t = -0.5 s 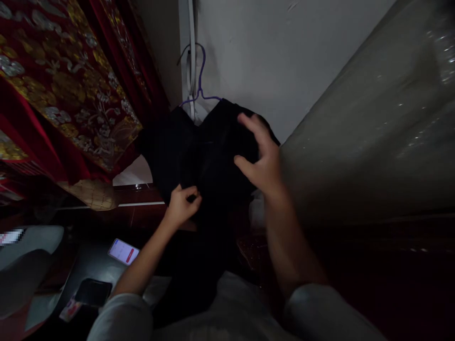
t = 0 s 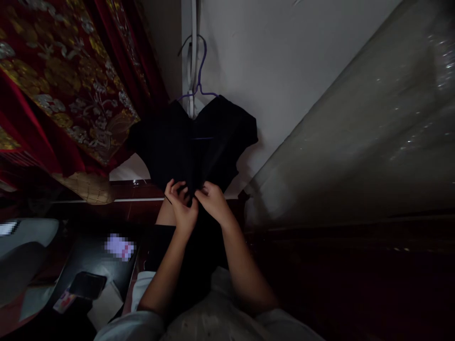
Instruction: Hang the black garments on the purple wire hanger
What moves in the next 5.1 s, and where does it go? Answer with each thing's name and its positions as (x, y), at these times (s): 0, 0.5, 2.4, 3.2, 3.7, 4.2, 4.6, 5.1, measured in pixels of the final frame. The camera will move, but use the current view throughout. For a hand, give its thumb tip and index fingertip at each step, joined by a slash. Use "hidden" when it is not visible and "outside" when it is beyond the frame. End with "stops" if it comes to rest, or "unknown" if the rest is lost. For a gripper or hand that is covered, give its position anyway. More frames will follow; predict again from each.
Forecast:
black garment: (196, 161) (196, 159) (204, 175) (219, 195) (199, 188) (212, 173) (200, 168) (223, 184)
purple wire hanger: (198, 99) (198, 99) (198, 99) (198, 99) (198, 99) (198, 99) (223, 89) (226, 96)
left hand: (196, 196)/(173, 181) (193, 192)/(188, 186) (151, 173)/(160, 182) (194, 193)/(187, 197) (163, 192)/(155, 189) (160, 151)/(164, 145) (177, 113)/(176, 104) (164, 153)/(169, 151)
right hand: (195, 191)/(195, 192) (194, 191)/(196, 191) (195, 185)/(201, 195) (230, 153)/(226, 154) (208, 140)/(208, 142) (244, 132)/(257, 139) (218, 143)/(223, 147) (239, 131)/(239, 136)

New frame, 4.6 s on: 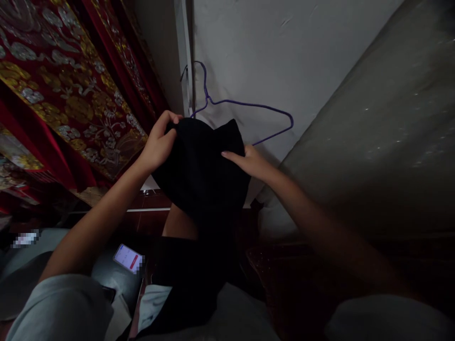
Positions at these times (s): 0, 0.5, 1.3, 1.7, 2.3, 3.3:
black garment: (203, 180) (229, 195) (230, 201) (222, 187) (238, 194) (222, 191)
purple wire hanger: (217, 109) (222, 114) (226, 108) stops
left hand: (178, 131)/(176, 123) (168, 167)/(173, 165) (212, 202)/(201, 208) (173, 178)/(172, 176) (243, 213)/(239, 196) (180, 185)/(185, 179)
right hand: (220, 155)/(225, 159) (241, 142)/(242, 147) (247, 140)/(250, 147) (244, 136)/(254, 144) (232, 140)/(234, 150) (249, 137)/(256, 137)

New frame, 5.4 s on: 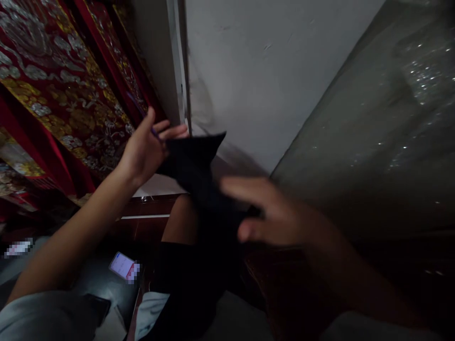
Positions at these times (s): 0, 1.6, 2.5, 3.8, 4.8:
black garment: (203, 189) (203, 179) (194, 172) (196, 183) (194, 179)
purple wire hanger: (153, 131) (190, 125) (184, 127) stops
left hand: (163, 118)/(174, 125) (192, 209)/(186, 214) (198, 220)/(199, 219) (185, 150)/(187, 140) unknown

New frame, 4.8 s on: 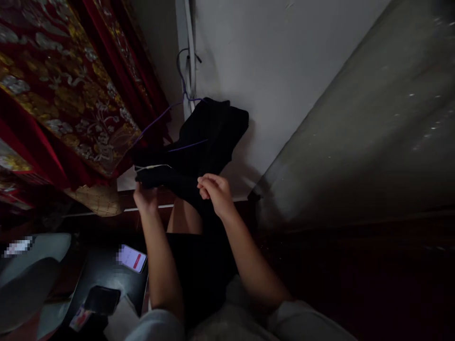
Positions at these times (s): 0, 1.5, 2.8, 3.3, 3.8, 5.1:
black garment: (203, 166) (191, 193) (221, 160) (224, 160) (215, 149) (190, 203)
purple wire hanger: (183, 109) (183, 109) (193, 98) (192, 100) (174, 96) (202, 134)
right hand: (198, 177)/(200, 188) (203, 140)/(201, 142) (277, 91)/(248, 113) unknown

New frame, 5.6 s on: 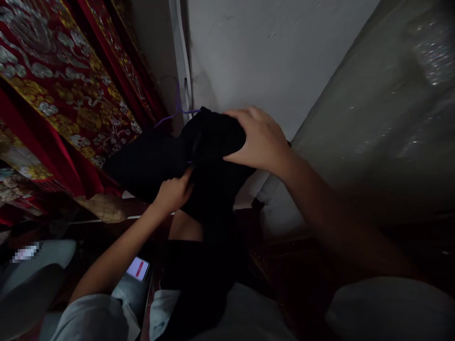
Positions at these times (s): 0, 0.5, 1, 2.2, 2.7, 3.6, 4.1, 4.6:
black garment: (199, 170) (206, 169) (209, 172) (207, 175) (203, 175) (199, 173) (205, 201) (224, 211)
purple wire hanger: (179, 117) (192, 108) (198, 121) stops
left hand: (191, 186)/(192, 165) (197, 184)/(197, 166) (207, 210)/(207, 215) (213, 216)/(208, 203) (209, 213)/(203, 202) (124, 151)/(144, 153) (167, 188)/(173, 190) (212, 201)/(215, 203)
right hand: (221, 155)/(221, 115) (225, 149)/(232, 111) (223, 176)/(229, 158) (215, 210)/(216, 215) (210, 137)/(212, 144) (206, 184)/(207, 191) (198, 214)/(202, 200) (219, 202)/(216, 194)

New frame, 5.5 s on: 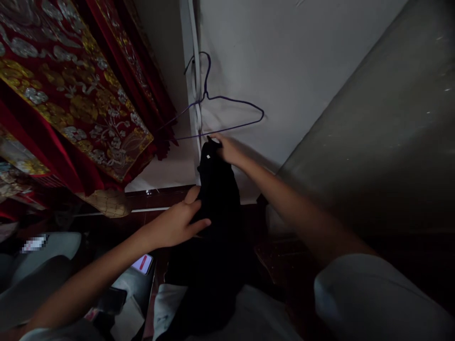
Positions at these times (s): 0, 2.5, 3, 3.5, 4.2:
black garment: (219, 204) (231, 164) (235, 159) (233, 150) (240, 160)
purple wire hanger: (208, 108) (200, 104) (206, 102) (219, 82) (222, 78)
left hand: (211, 219)/(205, 219) (175, 117)/(178, 109) (170, 130)/(179, 122) (152, 128)/(154, 134) (166, 114)/(164, 114)

